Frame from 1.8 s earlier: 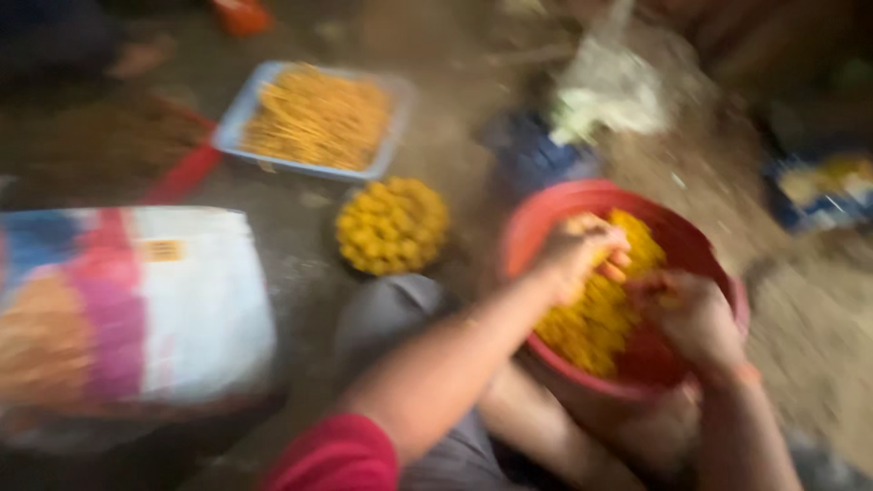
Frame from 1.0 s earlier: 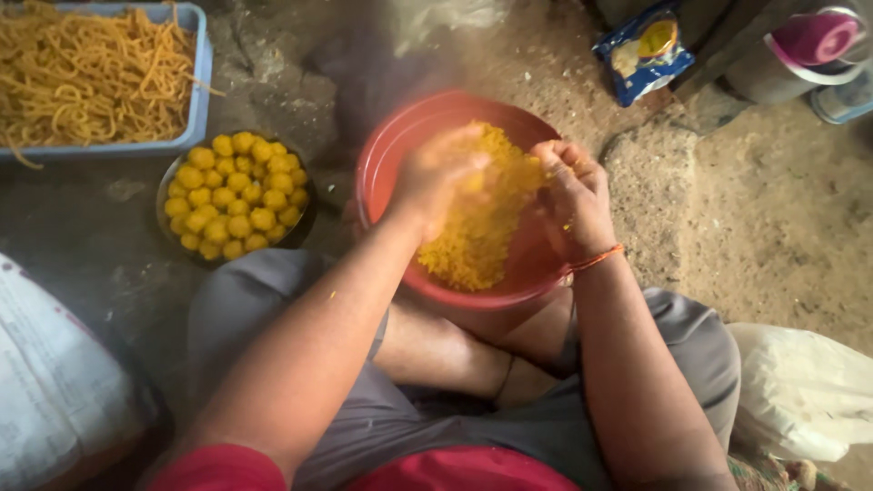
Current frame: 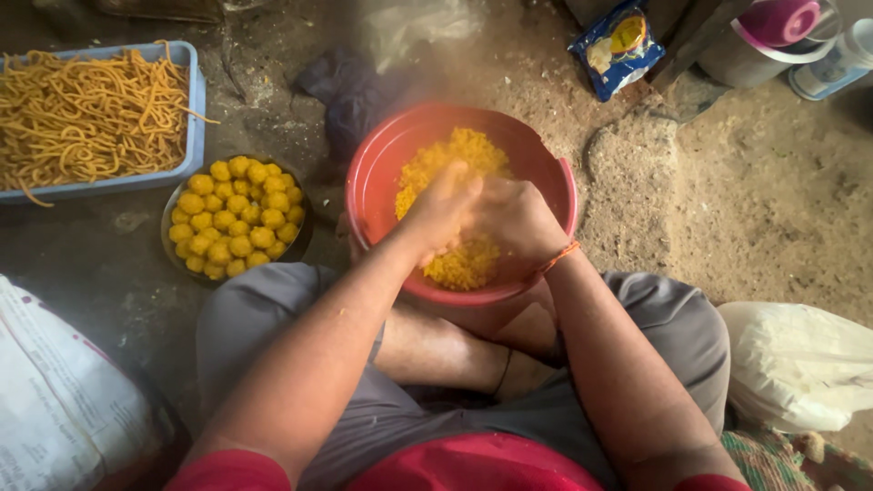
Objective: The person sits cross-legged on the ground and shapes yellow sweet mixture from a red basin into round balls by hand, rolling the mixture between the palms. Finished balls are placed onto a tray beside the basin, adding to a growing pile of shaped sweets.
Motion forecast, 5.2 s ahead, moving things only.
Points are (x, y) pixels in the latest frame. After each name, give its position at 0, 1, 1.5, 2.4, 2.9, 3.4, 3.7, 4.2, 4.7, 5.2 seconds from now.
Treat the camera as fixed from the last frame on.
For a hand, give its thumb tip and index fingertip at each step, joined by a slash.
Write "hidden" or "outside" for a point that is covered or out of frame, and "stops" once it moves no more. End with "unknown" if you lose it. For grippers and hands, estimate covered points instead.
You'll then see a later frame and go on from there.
yellow sweet ball: hidden hidden hidden (430, 191) (439, 188) (448, 185) (453, 183) (340, 143) (226, 103) hidden
yellow sweet ball: hidden hidden hidden (504, 187) (506, 185) (509, 182) (511, 181) (374, 159) (258, 141) hidden
left hand: (476, 177)/(473, 165) (466, 160)/(458, 178) (444, 139)/(438, 165) (442, 152)/(444, 156) (452, 157)/(452, 164) (458, 160)/(448, 171) (447, 158)/(451, 151) (485, 185)/(499, 195) (254, 101)/(260, 104) (160, 181)/(171, 197)
right hand: (468, 219)/(469, 203) (544, 141)/(535, 174) (547, 138)/(536, 173) (519, 158)/(513, 175) (526, 144)/(522, 178) (540, 139)/(531, 173) (526, 158)/(514, 156) (501, 180)/(502, 180) (491, 178)/(493, 182) (477, 182)/(481, 184)

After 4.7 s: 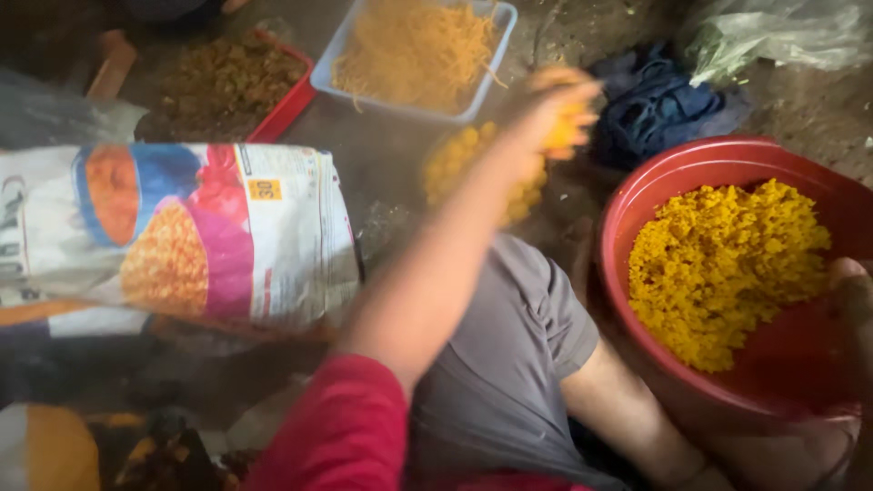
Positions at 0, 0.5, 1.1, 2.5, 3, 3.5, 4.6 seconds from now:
left hand: (588, 91)/(584, 94) (449, 131)/(447, 146) (464, 154)/(456, 138) (837, 194)/(815, 243) (690, 126)/(663, 128) (684, 147)/(657, 148) (800, 219)/(780, 252)
right hand: (817, 274)/(808, 277) (785, 269)/(783, 271) (797, 274)/(798, 282) outside/(865, 269) (690, 320)/(693, 307) (618, 293)/(614, 284) outside/(865, 247)

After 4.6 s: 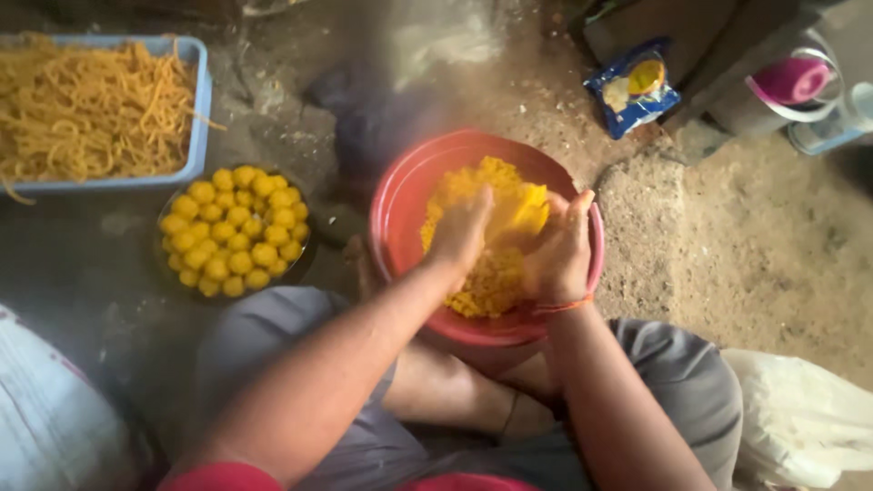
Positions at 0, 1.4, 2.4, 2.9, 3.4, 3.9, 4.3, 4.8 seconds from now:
yellow sweet ball: (521, 211) hidden hidden hidden hidden (510, 245) (521, 238) hidden
left hand: (487, 184)/(488, 210) (528, 220)/(519, 176) (521, 241)/(500, 200) (524, 223)/(524, 192) (526, 233)/(509, 176) (493, 200)/(463, 156) (508, 217)/(482, 168) (516, 223)/(500, 175)
right hand: (577, 193)/(522, 193) (530, 224)/(512, 219) (523, 221)/(503, 217) (530, 218)/(496, 207) (524, 223)/(500, 229) (535, 214)/(506, 207) (544, 205)/(514, 216) (530, 214)/(503, 225)

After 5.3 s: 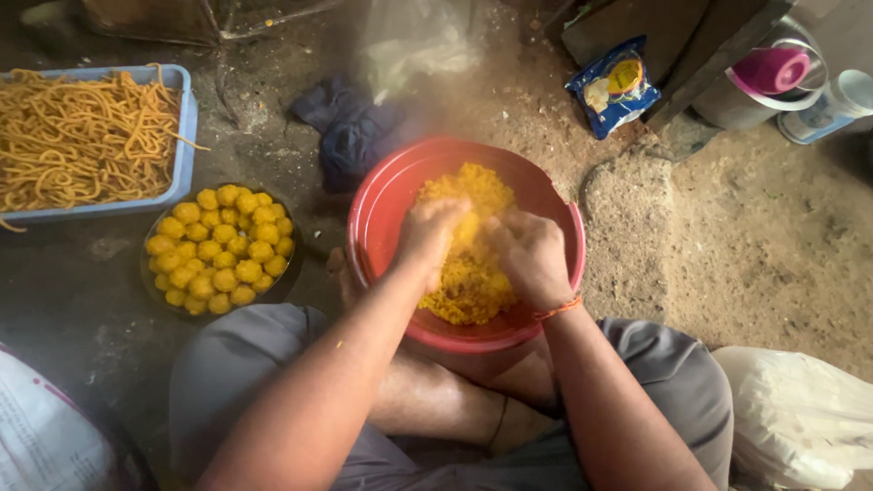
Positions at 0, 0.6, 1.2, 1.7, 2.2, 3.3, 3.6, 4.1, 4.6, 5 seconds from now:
yellow sweet ball: (464, 229) (460, 230) (456, 232) (457, 230) (458, 229) (437, 235) (441, 214) (443, 212) (445, 210) (451, 213)
yellow sweet ball: hidden (488, 247) hidden hidden (505, 231) hidden hidden (517, 234) (531, 225) (541, 222)
left hand: (463, 200)/(467, 200) (449, 189)/(476, 205) (458, 185)/(464, 201) (462, 189)/(466, 227) (460, 192)/(469, 213) (449, 178)/(454, 205) (454, 190)/(459, 182) (485, 205)/(489, 182) (483, 200)/(469, 206) (462, 177)/(451, 230)
right hand: (492, 223)/(485, 221) (484, 255)/(479, 230) (461, 249)/(477, 225) (459, 264)/(461, 253) (495, 243)/(491, 204) (502, 231)/(498, 229) (494, 234)/(497, 224) (487, 230)/(486, 228) (498, 218)/(510, 215) (578, 170)/(553, 219)

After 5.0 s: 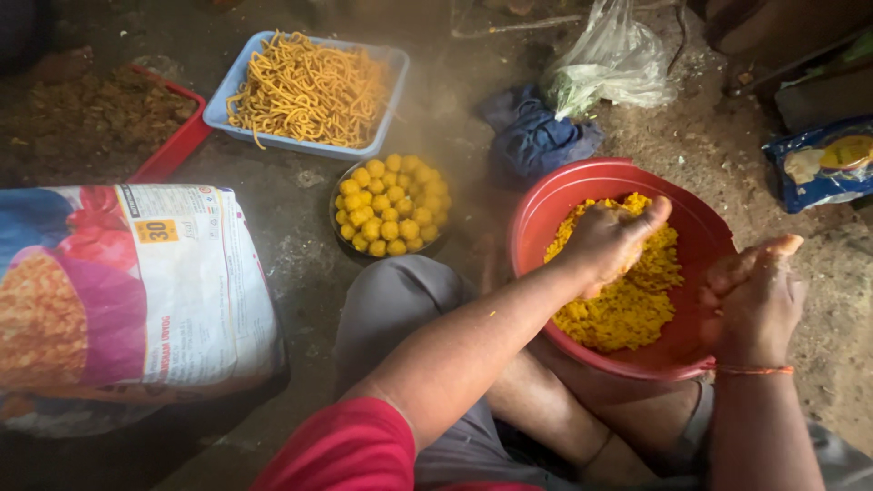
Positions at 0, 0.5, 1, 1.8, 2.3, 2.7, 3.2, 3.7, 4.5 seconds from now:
yellow sweet ball: (627, 237) (634, 242) (641, 248) hidden hidden (637, 245) (615, 271) (615, 264) (615, 254)
yellow sweet ball: (724, 275) (741, 276) (705, 279) (714, 290) (705, 275) (698, 262) (694, 287) (694, 283) (694, 276)
left hand: (658, 206)/(621, 253) (657, 208)/(629, 246) (653, 216)/(648, 219) (653, 204)/(624, 247) (667, 213)/(635, 256) (647, 210)/(650, 222) (653, 201)/(633, 251) (654, 212)/(631, 238) (640, 221)/(638, 234)
right hand: (796, 233)/(747, 275) (768, 240)/(755, 249) (680, 271)/(690, 267) (760, 234)/(724, 276) (734, 244)/(710, 275) (720, 254)/(706, 240) (725, 248)/(707, 269) (754, 239)/(716, 275) (732, 258)/(719, 261)

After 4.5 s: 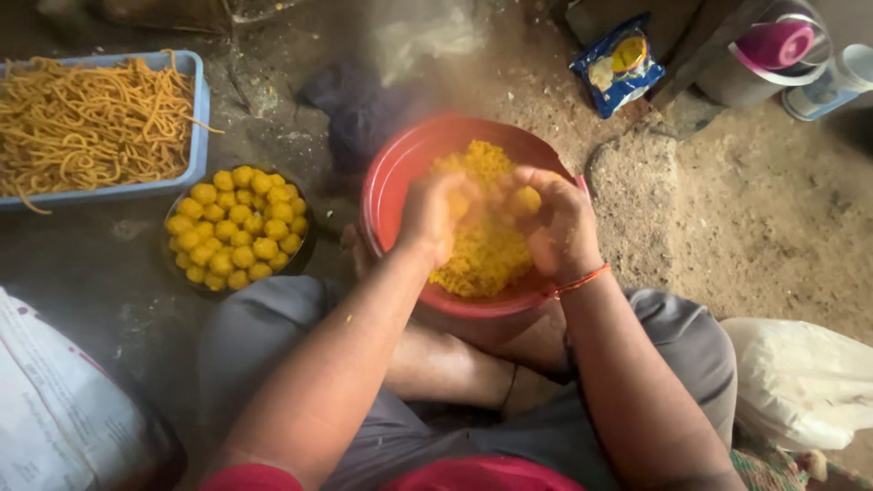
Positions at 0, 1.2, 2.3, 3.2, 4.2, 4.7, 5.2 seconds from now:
left hand: (467, 165)/(470, 178) (505, 191)/(515, 204) (262, 203)/(251, 209) (387, 155)/(380, 158) (467, 164)/(468, 190) (521, 217)/(507, 231) (519, 210)/(527, 189)
right hand: (547, 175)/(540, 181) (531, 184)/(520, 201) (498, 186)/(510, 190) (426, 228)/(438, 224) (549, 168)/(514, 168) (511, 199)/(479, 216) (531, 190)/(502, 195)

